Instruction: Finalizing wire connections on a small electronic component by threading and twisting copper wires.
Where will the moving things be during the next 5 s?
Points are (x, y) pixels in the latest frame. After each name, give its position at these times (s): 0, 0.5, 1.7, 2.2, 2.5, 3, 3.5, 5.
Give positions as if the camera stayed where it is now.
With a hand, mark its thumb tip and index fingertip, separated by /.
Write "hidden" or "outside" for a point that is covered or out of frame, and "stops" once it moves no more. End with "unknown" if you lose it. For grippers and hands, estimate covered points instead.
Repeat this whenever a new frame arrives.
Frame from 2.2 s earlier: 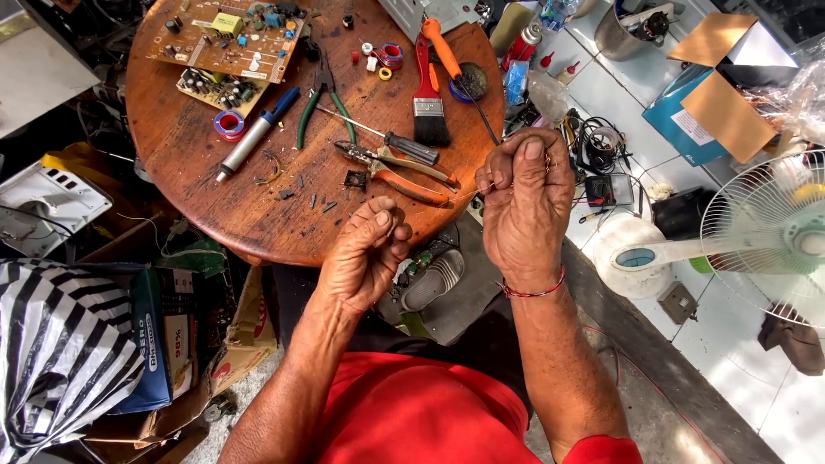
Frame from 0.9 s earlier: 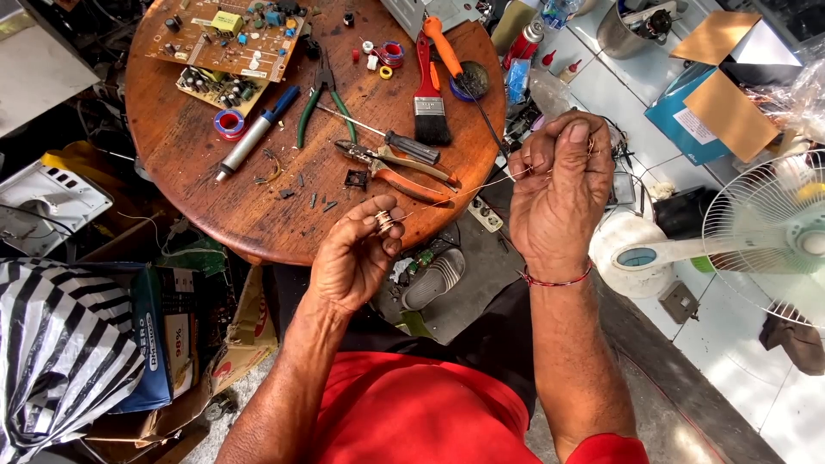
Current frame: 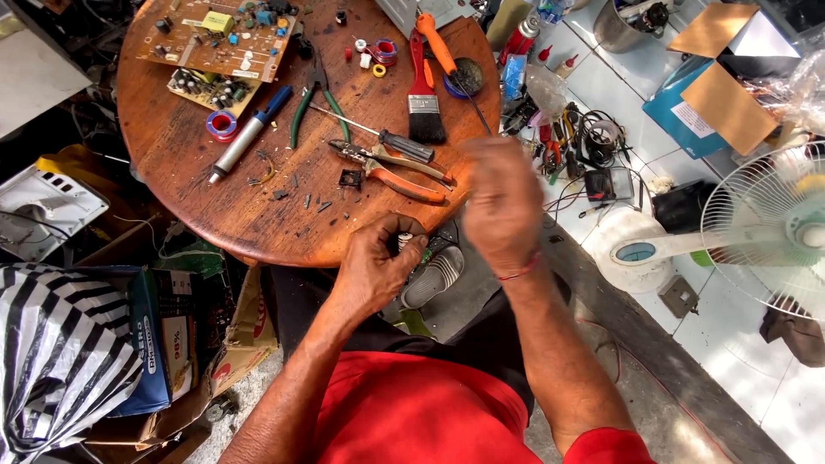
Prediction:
small white coil bobbin: (404, 240) (380, 228) (390, 214) (400, 221) (396, 213) (386, 206) (377, 208) hidden
tangled thin copper wire: (458, 198) (412, 220) (436, 217) (447, 221) (454, 224) (441, 264) hidden (567, 162)
left hand: (420, 244)/(420, 238) (400, 230)/(398, 220) (390, 225)/(384, 205) (396, 231)/(394, 221) (389, 229)/(394, 223) (382, 216)/(375, 203) (374, 218)/(371, 209) (352, 206)/(352, 194)
right hand: (481, 161)/(468, 160) (390, 228)/(380, 211) (418, 206)/(410, 217) (418, 223)/(414, 235) (433, 223)/(425, 233) (421, 257)/(419, 271) (416, 272)/(423, 288) (573, 158)/(555, 168)

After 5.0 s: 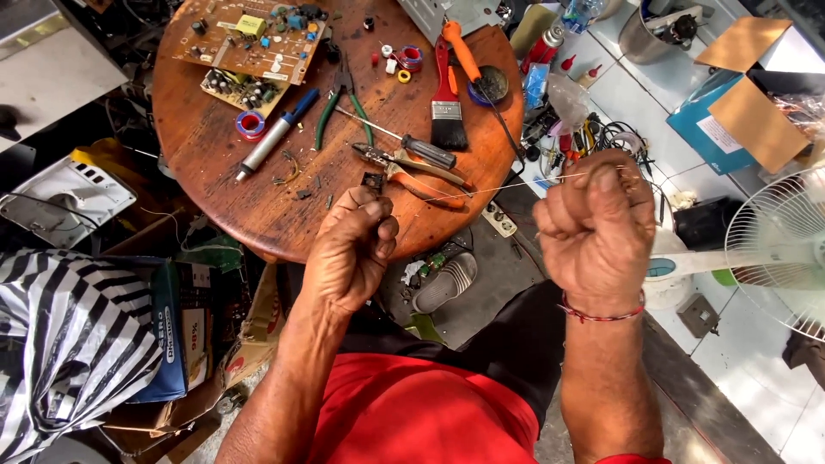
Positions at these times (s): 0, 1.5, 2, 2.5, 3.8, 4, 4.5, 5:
small white coil bobbin: hidden (393, 220) (367, 214) (415, 239) (418, 246) (407, 238) (398, 229) (400, 221)
tangled thin copper wire: (596, 174) (718, 162) (492, 210) (505, 183) (520, 182) (530, 187) (479, 212) (454, 240)
left hand: (375, 209)/(376, 197) (389, 214)/(386, 215) (357, 201)/(370, 197) (410, 222)/(420, 224) (437, 256)/(446, 239) (423, 244)/(428, 226) (416, 240)/(410, 224) (413, 229)/(403, 214)
right hand: (602, 171)/(583, 180) (702, 128)/(681, 133) (496, 216)/(488, 227) (499, 178)/(477, 174) (531, 149)/(499, 155) (548, 143)/(519, 149) (496, 178)/(486, 167) (435, 238)/(432, 238)

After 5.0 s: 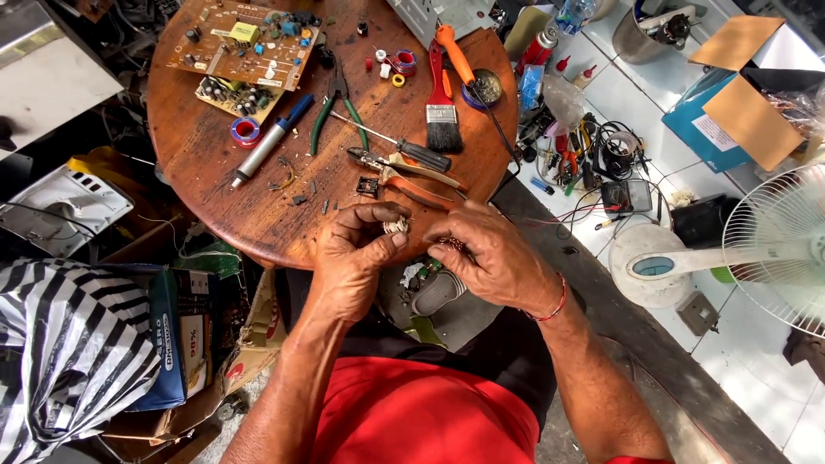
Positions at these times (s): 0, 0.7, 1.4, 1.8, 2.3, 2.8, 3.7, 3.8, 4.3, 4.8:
small white coil bobbin: (396, 226) (382, 210) (376, 219) (373, 224) (377, 216) (360, 225) (355, 183) (364, 181) (386, 183) (414, 184)
tangled thin copper wire: (450, 244) (471, 226) (504, 223) (541, 197) (592, 214) (627, 195) (618, 185) (619, 186) (562, 192) (552, 198)
left hand: (409, 233)/(399, 218) (369, 206)/(383, 194) (368, 194)/(375, 203) (358, 197)/(382, 214) (397, 226)/(394, 203) (383, 233)/(374, 209) (376, 187)/(356, 174) (390, 184)/(366, 172) (425, 181)/(409, 173) (402, 170)/(403, 171)
right hand: (431, 242)/(428, 243) (450, 218)/(446, 224) (488, 205)/(481, 210) (528, 179)/(517, 187) (581, 187)/(564, 189) (607, 176)/(599, 178) (622, 174)/(609, 182) (637, 170)/(622, 173) (582, 165)/(591, 137) (555, 189)/(541, 190)

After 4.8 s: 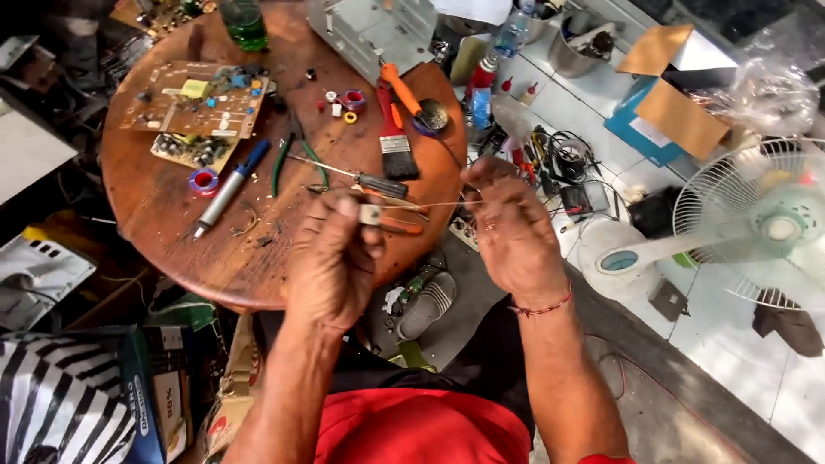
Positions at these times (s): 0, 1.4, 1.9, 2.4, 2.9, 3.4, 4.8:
small white coil bobbin: (370, 214) hidden hidden (483, 201) (461, 195) (443, 203) (465, 263)
tangled thin copper wire: (496, 213) (574, 132) (583, 143) (623, 150) (490, 207) (488, 213) (513, 198)
left hand: (357, 202)/(358, 203) (485, 218)/(482, 211) (500, 207)/(488, 200) (487, 211)/(477, 198) (457, 208)/(466, 208) (437, 211)/(443, 201) (459, 259)/(462, 254)
right hand: (498, 204)/(486, 207) (643, 125)/(592, 86) (636, 127)/(627, 99) (677, 127)/(643, 106) (481, 200)/(463, 193) (475, 212)/(460, 211) (527, 172)/(507, 179)

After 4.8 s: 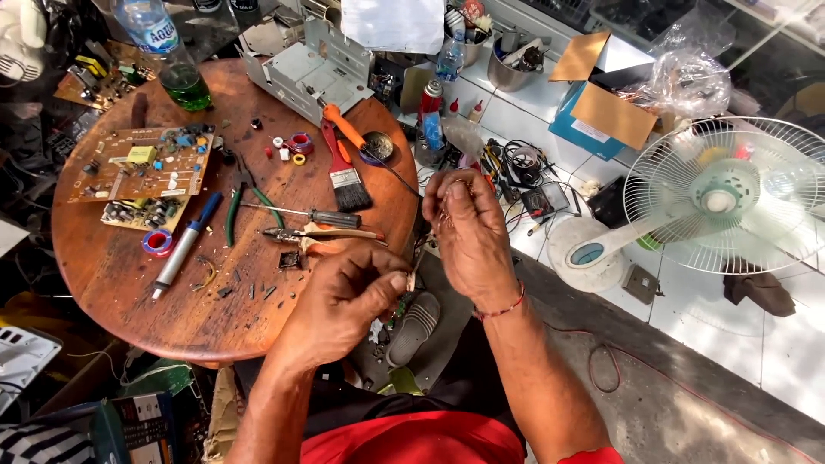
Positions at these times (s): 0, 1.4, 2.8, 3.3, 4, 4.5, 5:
small white coil bobbin: (410, 281) (384, 256) (396, 273) (380, 272) (358, 261) (354, 237) (361, 249)
tangled thin copper wire: (445, 213) (503, 216) (443, 275) (444, 255) (473, 252) (448, 310) (508, 256)
left hand: (403, 278)/(407, 273) (406, 261)/(402, 249) (406, 284)/(405, 262) (384, 279)/(391, 252) (352, 266)/(364, 247) (361, 245)/(354, 230) (363, 253)/(365, 239)
right hand: (452, 187)/(436, 196) (512, 201)/(497, 214) (410, 282)/(404, 275) (416, 251)/(410, 253) (444, 236)/(442, 238) (412, 296)/(411, 294) (482, 229)/(479, 232)

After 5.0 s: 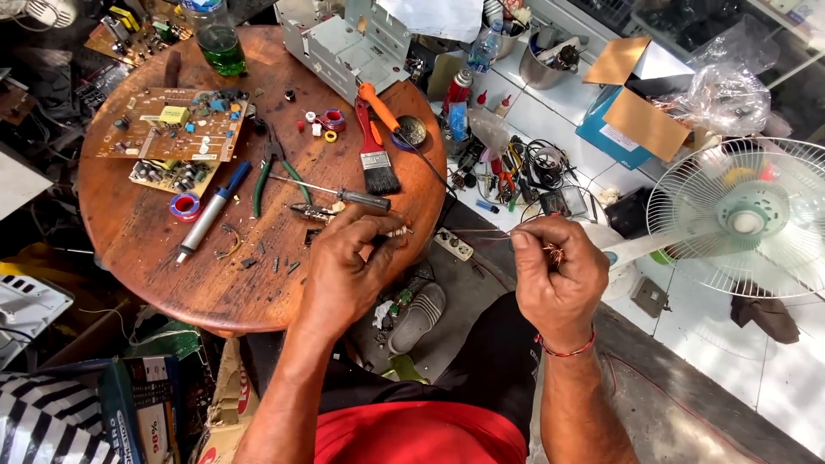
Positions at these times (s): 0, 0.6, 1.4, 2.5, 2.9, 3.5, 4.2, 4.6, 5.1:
small white coil bobbin: (398, 232) (395, 193) (455, 232) (450, 232) (413, 211) (424, 219) (416, 250) (409, 244) (391, 230)
tangled thin copper wire: (552, 254) (514, 181) (481, 210) (473, 203) (490, 210) (524, 206) (590, 185) (632, 182) (610, 172)
left hand: (400, 236)/(404, 222) (399, 208)/(389, 192) (461, 238)/(460, 216) (452, 234)/(452, 219) (409, 217)/(413, 202) (428, 230)/(419, 209) (399, 231)/(432, 238) (433, 254)/(430, 229) (390, 244)/(400, 217)
right hand: (527, 224)/(523, 226) (547, 151)/(538, 150) (510, 177)/(486, 192) (506, 197)/(460, 172) (514, 179)/(482, 176) (521, 189)/(491, 192) (572, 171)/(549, 177) (613, 176)/(584, 187) (590, 165)/(564, 176)

